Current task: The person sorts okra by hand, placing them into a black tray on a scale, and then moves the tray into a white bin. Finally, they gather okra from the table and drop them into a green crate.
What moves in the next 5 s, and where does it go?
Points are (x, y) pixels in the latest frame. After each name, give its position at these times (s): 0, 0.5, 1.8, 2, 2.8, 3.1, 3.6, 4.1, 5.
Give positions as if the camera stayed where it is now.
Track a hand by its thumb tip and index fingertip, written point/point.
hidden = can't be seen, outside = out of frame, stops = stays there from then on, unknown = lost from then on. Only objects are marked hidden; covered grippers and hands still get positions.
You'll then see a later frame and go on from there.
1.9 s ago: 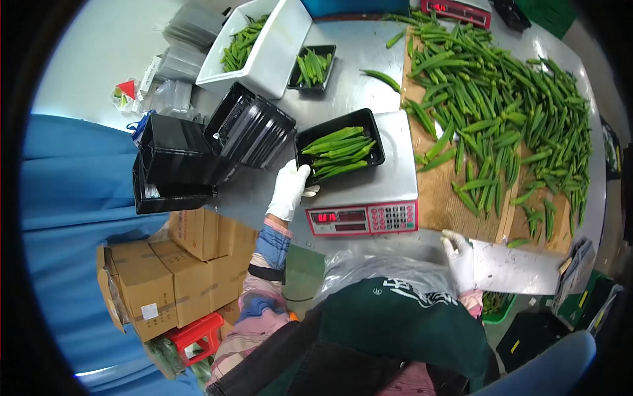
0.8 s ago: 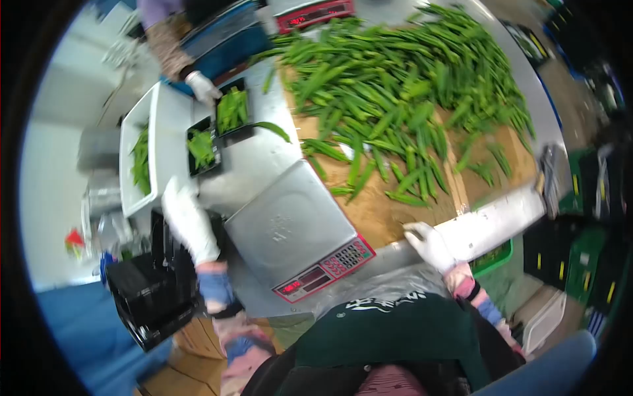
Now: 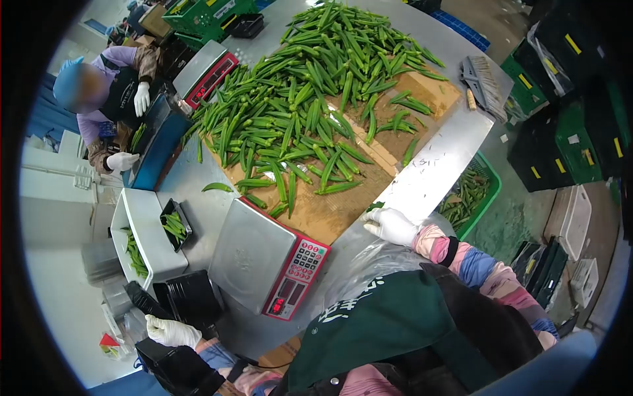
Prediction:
black plastic tray: (146, 301) (253, 258) stops
bunch of green okra: hidden hidden (325, 157) (325, 158) (315, 174) (298, 182) (334, 182) (348, 184) (355, 184)
handful of green okra: hidden hidden hidden hidden hidden hidden (409, 152) (395, 126) (397, 120)
left hand: (151, 313)/(154, 314) (260, 268)/(256, 264) (336, 163)/(335, 164) (337, 162)/(338, 164) (315, 165)/(316, 166) (314, 179)/(309, 176) (341, 188)/(340, 179) (357, 184)/(355, 181) (365, 187)/(361, 185)
right hand: (365, 226)/(364, 219) (400, 155)/(398, 153) (370, 163)/(373, 154) (375, 165)/(378, 154) (386, 162)/(384, 156) (360, 168)/(364, 162) (424, 157)/(414, 146) (402, 132)/(400, 122) (398, 125)/(399, 117)

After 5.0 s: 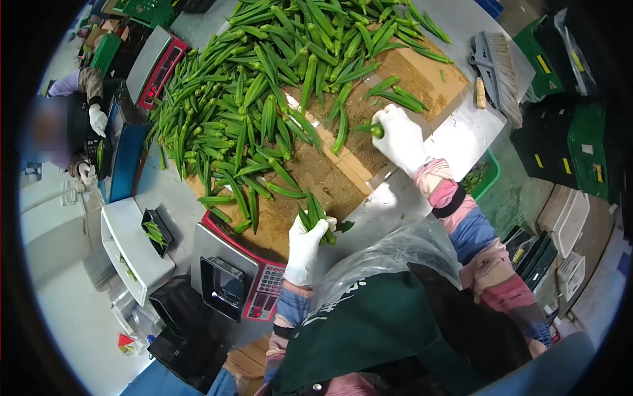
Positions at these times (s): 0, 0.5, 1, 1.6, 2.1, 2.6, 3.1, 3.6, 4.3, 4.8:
bunch of green okra: (315, 215) (312, 214) (263, 213) (270, 118) (255, 113) (231, 137) (272, 199) (295, 217) (217, 280) (220, 298)
handful of green okra: (374, 129) (391, 100) (392, 104) (339, 122) (299, 116) (320, 123) (280, 186) hidden hidden hidden
left hand: (326, 220)/(323, 214) (324, 217)/(322, 207) (275, 209)/(274, 202) (273, 118)/(259, 114) (259, 122)/(245, 117) (244, 145)/(234, 135) (275, 201)/(269, 192) (267, 237)/(273, 214) (216, 309)/(192, 281) (198, 327)/(188, 311)
right hand: (375, 135)/(377, 125) (398, 108)/(399, 94) (399, 113)/(401, 96) (339, 129)/(349, 111) (305, 126)/(310, 109) (311, 133)/(316, 115) (284, 194)/(282, 175) (297, 217)/(288, 210) (212, 285)/(213, 269) (245, 290)/(242, 286)

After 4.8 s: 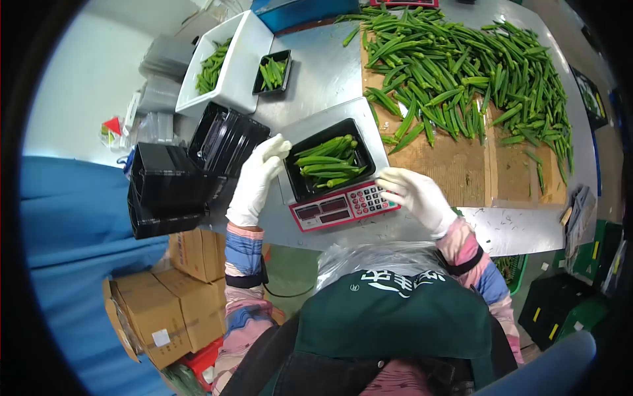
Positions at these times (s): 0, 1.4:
left hand: (279, 160)/(280, 138) (269, 181)/(267, 170)
right hand: (404, 173)/(387, 170) (400, 156)/(403, 147)

